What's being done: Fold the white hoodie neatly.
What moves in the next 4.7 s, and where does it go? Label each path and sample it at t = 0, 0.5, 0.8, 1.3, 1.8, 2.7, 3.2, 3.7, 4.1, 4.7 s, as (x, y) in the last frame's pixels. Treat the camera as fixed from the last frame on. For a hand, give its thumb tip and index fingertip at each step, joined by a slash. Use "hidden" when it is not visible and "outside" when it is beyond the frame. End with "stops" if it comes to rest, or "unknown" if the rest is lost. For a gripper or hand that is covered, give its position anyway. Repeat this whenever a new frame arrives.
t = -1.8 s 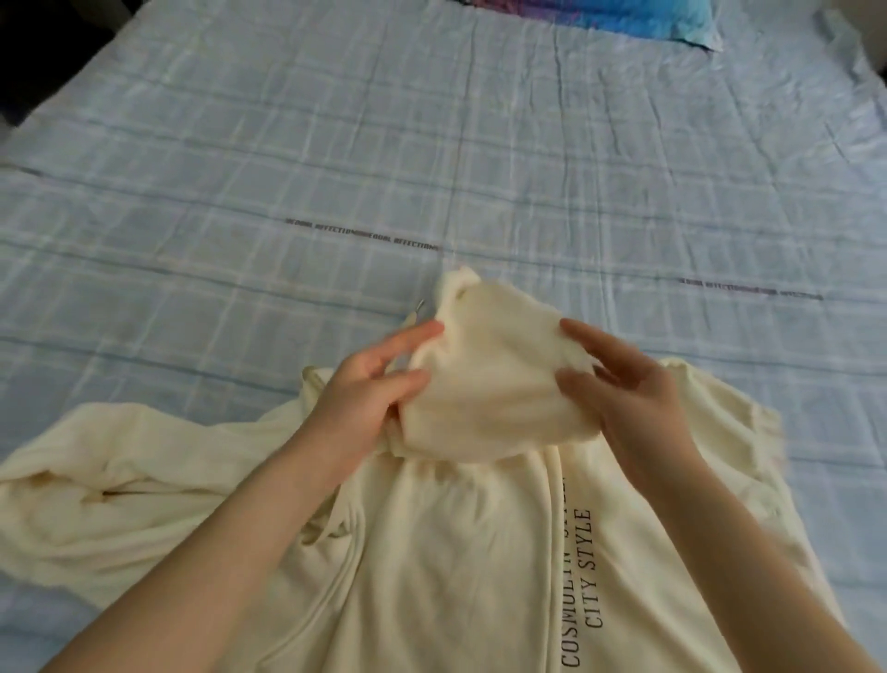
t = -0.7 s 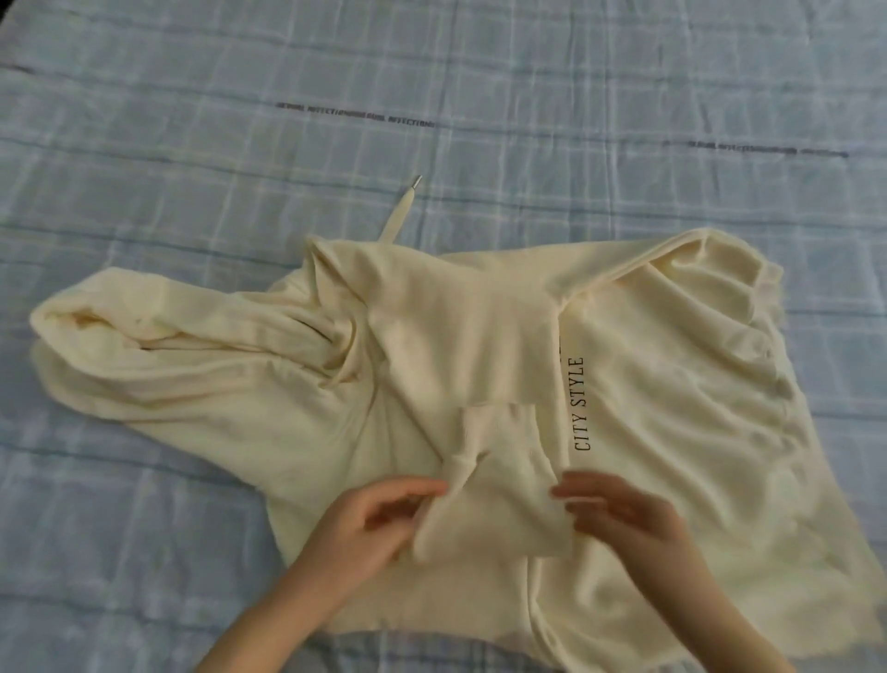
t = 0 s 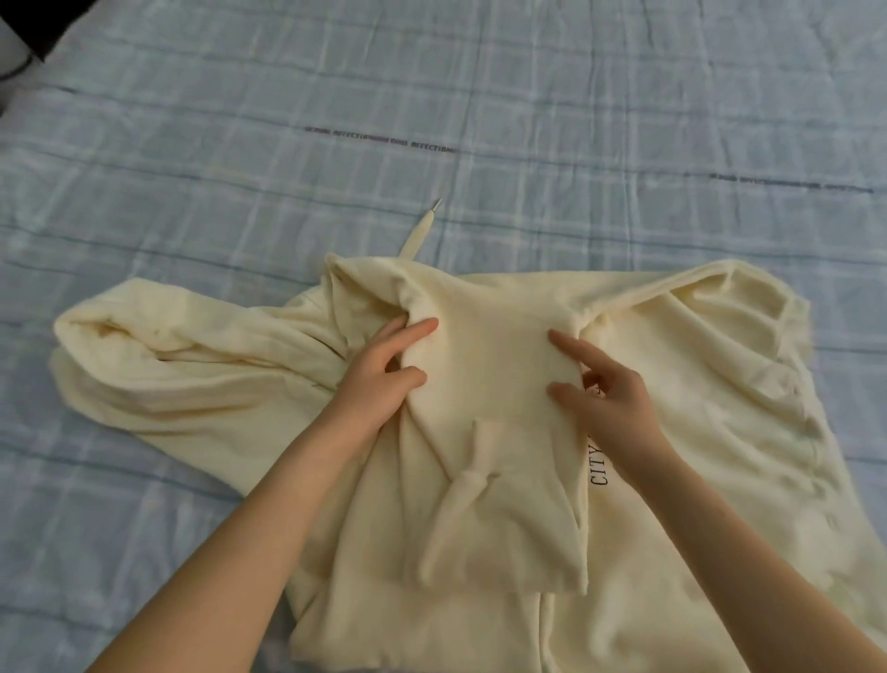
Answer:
cream white hoodie: (513, 465) (508, 444) (501, 410) (498, 424) (504, 418) (444, 423) (324, 417) (330, 407) (293, 428) (561, 464)
left hand: (422, 377)/(439, 320) (419, 363)/(427, 301) (417, 226)/(409, 167) (475, 359)/(469, 329) (433, 398)/(464, 371) (398, 471)/(403, 419) (143, 359)/(147, 311) (110, 366)/(63, 328) (137, 377)/(135, 309) (465, 437)/(470, 380)
right hand: (555, 389)/(551, 335) (567, 369)/(565, 309) (557, 250)/(559, 182) (528, 349)/(549, 294) (577, 402)/(556, 360) (456, 450)/(470, 398) (101, 362)/(105, 297) (204, 374)/(206, 333) (145, 385)/(146, 313) (606, 443)/(627, 390)

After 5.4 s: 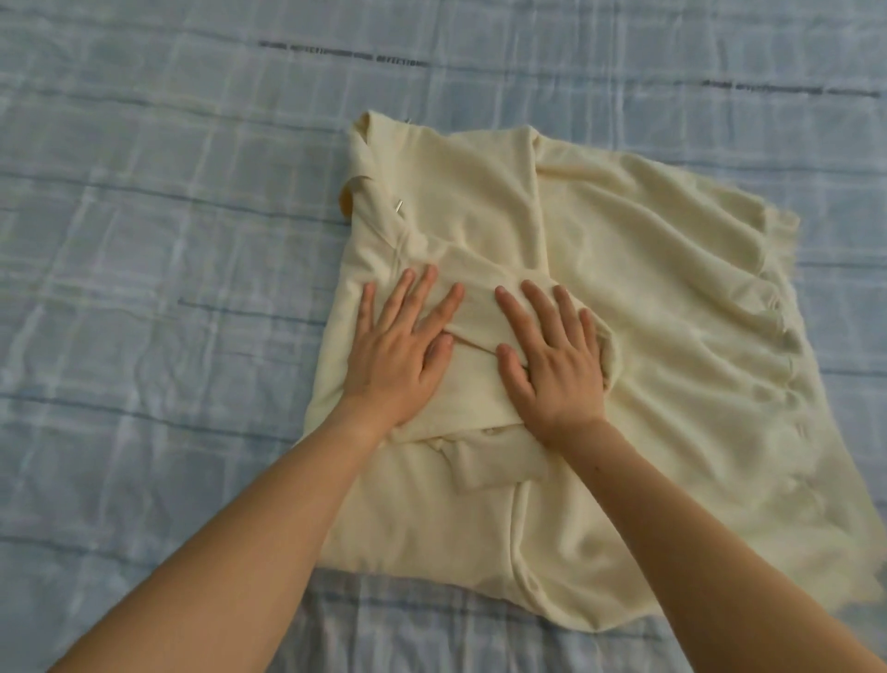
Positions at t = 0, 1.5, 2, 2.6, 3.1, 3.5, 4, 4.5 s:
cream white hoodie: (610, 375) (588, 369) (762, 431) (713, 398) (708, 387) (706, 367) (699, 344) (798, 317)
left hand: (444, 340)/(455, 290) (464, 259)/(490, 174) (832, 337)/(828, 255) (705, 331)/(692, 275) (689, 398)/(672, 334) (660, 206)/(617, 159) (645, 147)/(608, 97) (714, 83)/(766, 12)
right hand: (502, 348)/(504, 293) (467, 466)/(473, 348) (854, 527)/(863, 415) (735, 397)/(751, 343) (743, 402)/(743, 348) (780, 221)/(799, 176) (783, 199)/(800, 157) outside

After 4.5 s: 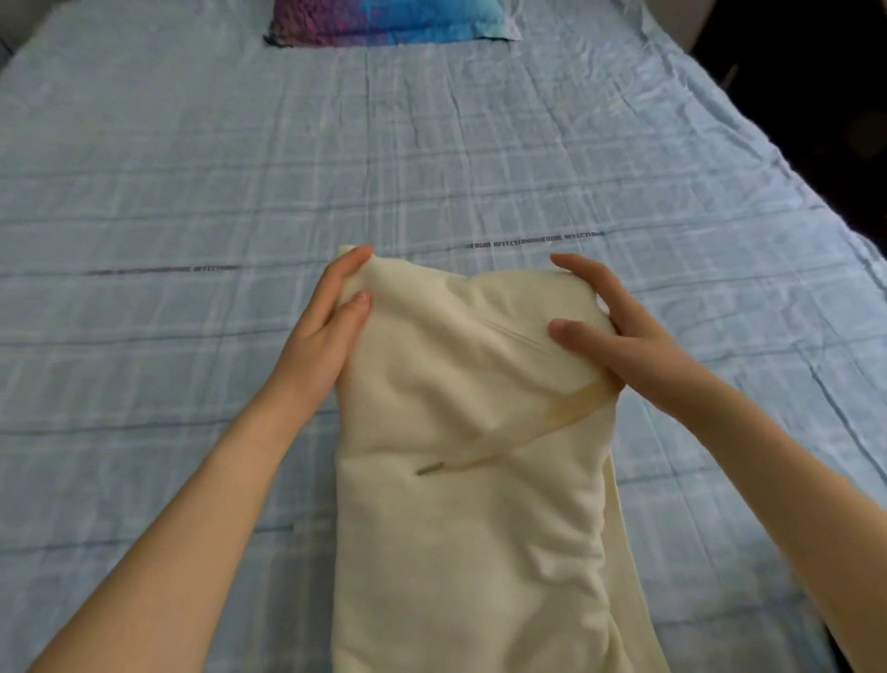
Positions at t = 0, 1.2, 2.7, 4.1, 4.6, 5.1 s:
cream white hoodie: (478, 472) outside outside outside (482, 647) outside
left hand: (364, 295)/(372, 251) outside/(384, 658) outside/(474, 649) (447, 594)/(427, 512) (393, 603)/(368, 530) (397, 652)/(364, 559)
right hand: (550, 325)/(556, 260) outside outside/(508, 628) (486, 594)/(492, 512) (543, 630)/(558, 545) (571, 666)/(584, 563)

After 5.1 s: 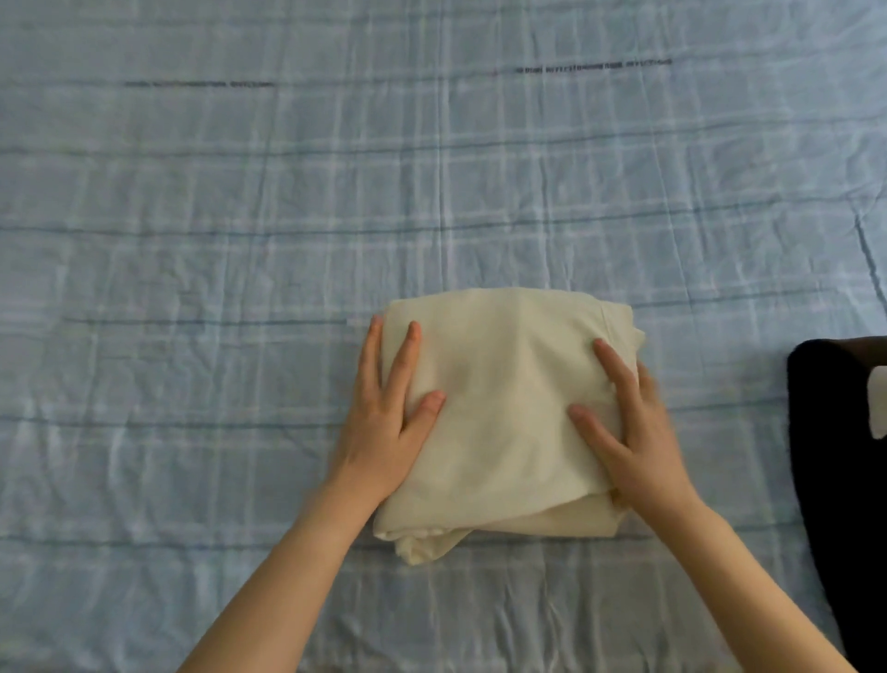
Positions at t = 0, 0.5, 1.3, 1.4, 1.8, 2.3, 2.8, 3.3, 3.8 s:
cream white hoodie: (506, 409) (510, 434) hidden hidden hidden hidden outside outside outside
left hand: (439, 391)/(414, 323) (450, 450)/(407, 348) unknown
right hand: (575, 410)/(598, 343) (570, 454)/(617, 373) unknown

